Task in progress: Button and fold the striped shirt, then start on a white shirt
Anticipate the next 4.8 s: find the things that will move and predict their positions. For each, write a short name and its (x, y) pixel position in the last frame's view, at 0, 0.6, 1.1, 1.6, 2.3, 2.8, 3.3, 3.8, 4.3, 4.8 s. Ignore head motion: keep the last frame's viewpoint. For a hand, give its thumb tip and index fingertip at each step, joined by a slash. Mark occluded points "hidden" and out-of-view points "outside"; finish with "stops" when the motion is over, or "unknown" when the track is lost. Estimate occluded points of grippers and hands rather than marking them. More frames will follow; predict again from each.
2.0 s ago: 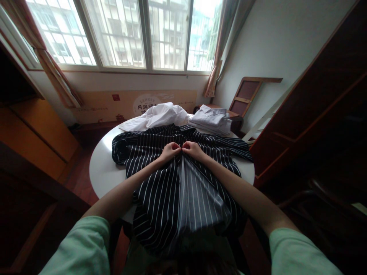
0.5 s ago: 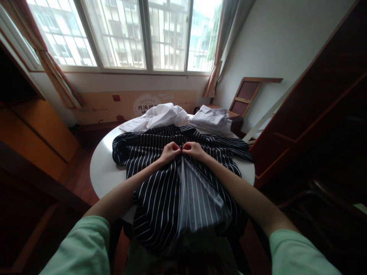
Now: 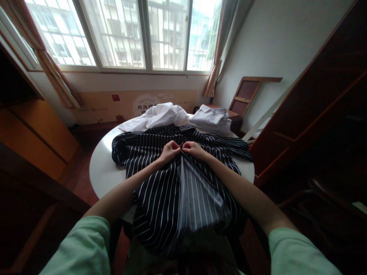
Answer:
black shirt with white stripes: (181, 174) (181, 174) (181, 175) (182, 175) (181, 159) (183, 162) stops
left hand: (180, 149)/(178, 149) (180, 150)/(180, 149) (179, 166)/(179, 164) (166, 190)/(156, 189) (157, 164)/(145, 168) (160, 197)/(152, 189) (139, 187)/(138, 189) (164, 208)/(162, 209) (160, 194)/(165, 181) (168, 177)/(159, 178)
right hand: (183, 150)/(182, 150) (183, 151)/(184, 151) (186, 151)/(183, 150) (185, 160)/(183, 154) (184, 141)/(186, 137) (202, 190)/(209, 184) (227, 194)/(236, 190) (231, 186)/(237, 183) (240, 181)/(241, 183) (201, 181)/(197, 177)

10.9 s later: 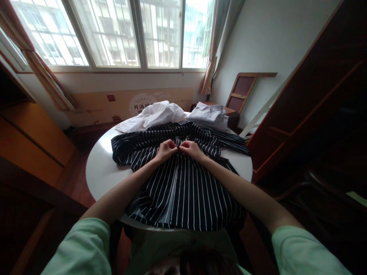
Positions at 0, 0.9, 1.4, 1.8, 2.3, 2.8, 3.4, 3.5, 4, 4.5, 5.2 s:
left hand: (177, 148)/(176, 149) (177, 149)/(175, 149) (177, 147)/(177, 147) (175, 146)/(178, 144) (171, 147)/(174, 146) (172, 159)/(174, 158) (175, 159)/(175, 157) (174, 159)/(175, 158) (178, 156)/(178, 156) stops
right hand: (179, 147)/(180, 148) (181, 147)/(181, 148) (181, 148)/(180, 149) (185, 145)/(183, 145) (193, 140)/(192, 141) (182, 149)/(182, 148) (177, 156)/(182, 157) (177, 158)/(182, 156) (178, 160)/(182, 154) (182, 155)/(185, 156) (186, 155)/(185, 152)

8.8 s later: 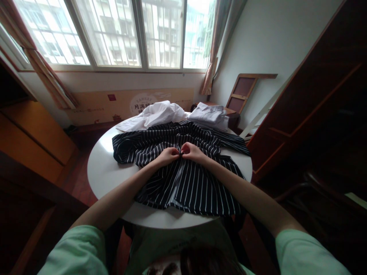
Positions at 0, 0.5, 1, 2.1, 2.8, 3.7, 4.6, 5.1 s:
right hand: (183, 157)/(182, 151) (182, 154)/(183, 149) (183, 149)/(184, 148) (180, 154)/(183, 149) (182, 153)/(184, 149) stops

